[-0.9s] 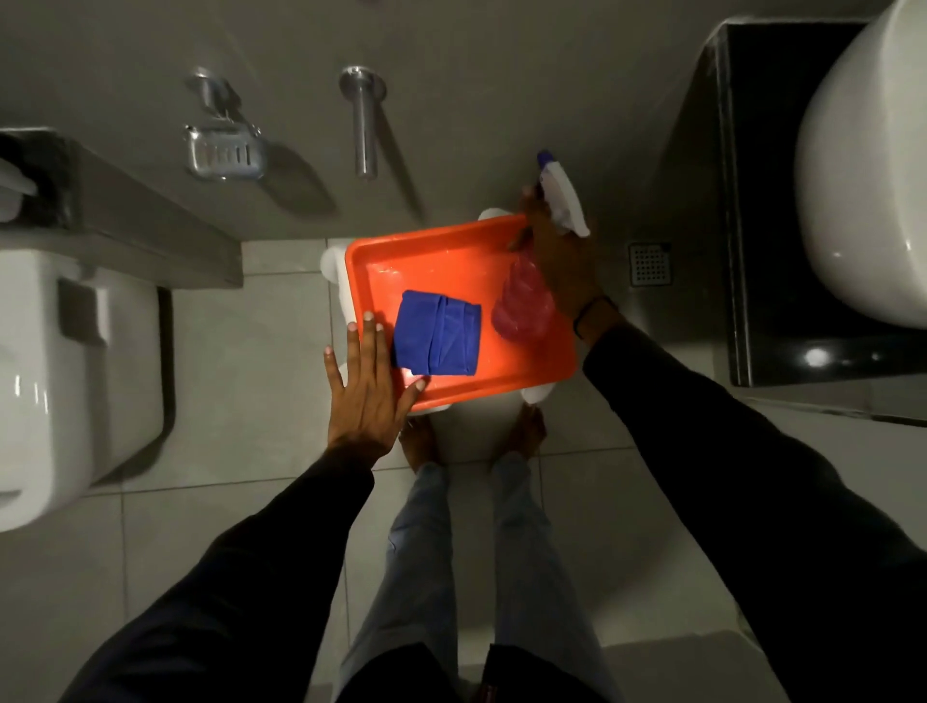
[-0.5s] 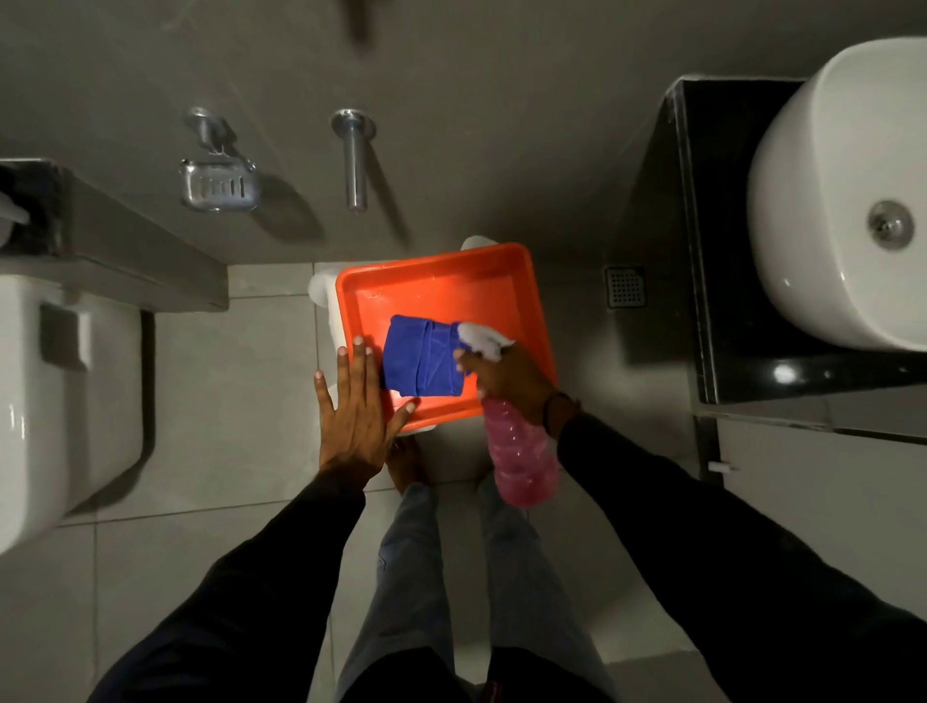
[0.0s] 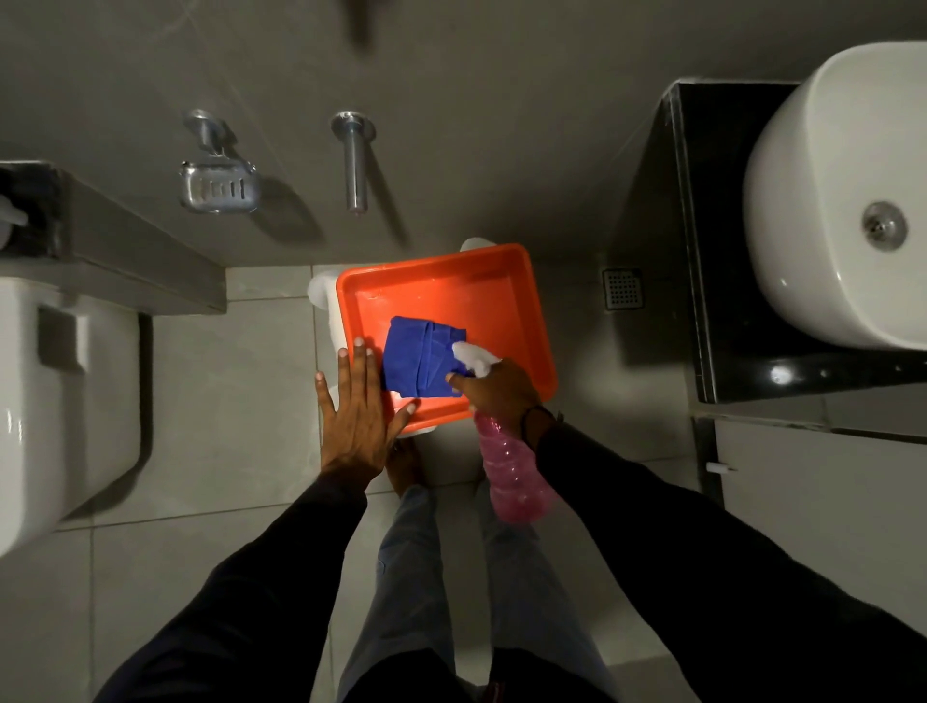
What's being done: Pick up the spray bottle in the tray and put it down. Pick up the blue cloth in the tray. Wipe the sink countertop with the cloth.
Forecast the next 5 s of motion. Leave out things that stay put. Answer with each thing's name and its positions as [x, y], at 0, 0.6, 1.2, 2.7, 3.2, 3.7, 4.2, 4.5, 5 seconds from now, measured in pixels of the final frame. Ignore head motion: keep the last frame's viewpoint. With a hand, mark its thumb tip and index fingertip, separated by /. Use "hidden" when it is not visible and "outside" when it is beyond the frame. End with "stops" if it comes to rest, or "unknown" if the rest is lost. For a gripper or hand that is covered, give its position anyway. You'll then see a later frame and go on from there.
pink spray bottle: [508, 446] [508, 317] [522, 327] stops
blue cloth: [424, 357] [424, 357] [431, 351] [770, 390] [776, 391] [905, 382] outside outside [776, 382]
left hand: [414, 404]/[367, 351] [416, 405]/[369, 350] [415, 355]/[392, 321] [751, 390]/[708, 370] [897, 246]/[864, 204] [906, 256]/[867, 201] [905, 256]/[876, 199] [914, 252]/[881, 197] [721, 313]/[691, 295]
right hand: [452, 375]/[457, 350] [506, 293]/[508, 300] [431, 375]/[463, 364] [794, 419]/[815, 379] [747, 427]/[754, 377] [901, 409]/[906, 366] outside outside [751, 421]/[766, 371]

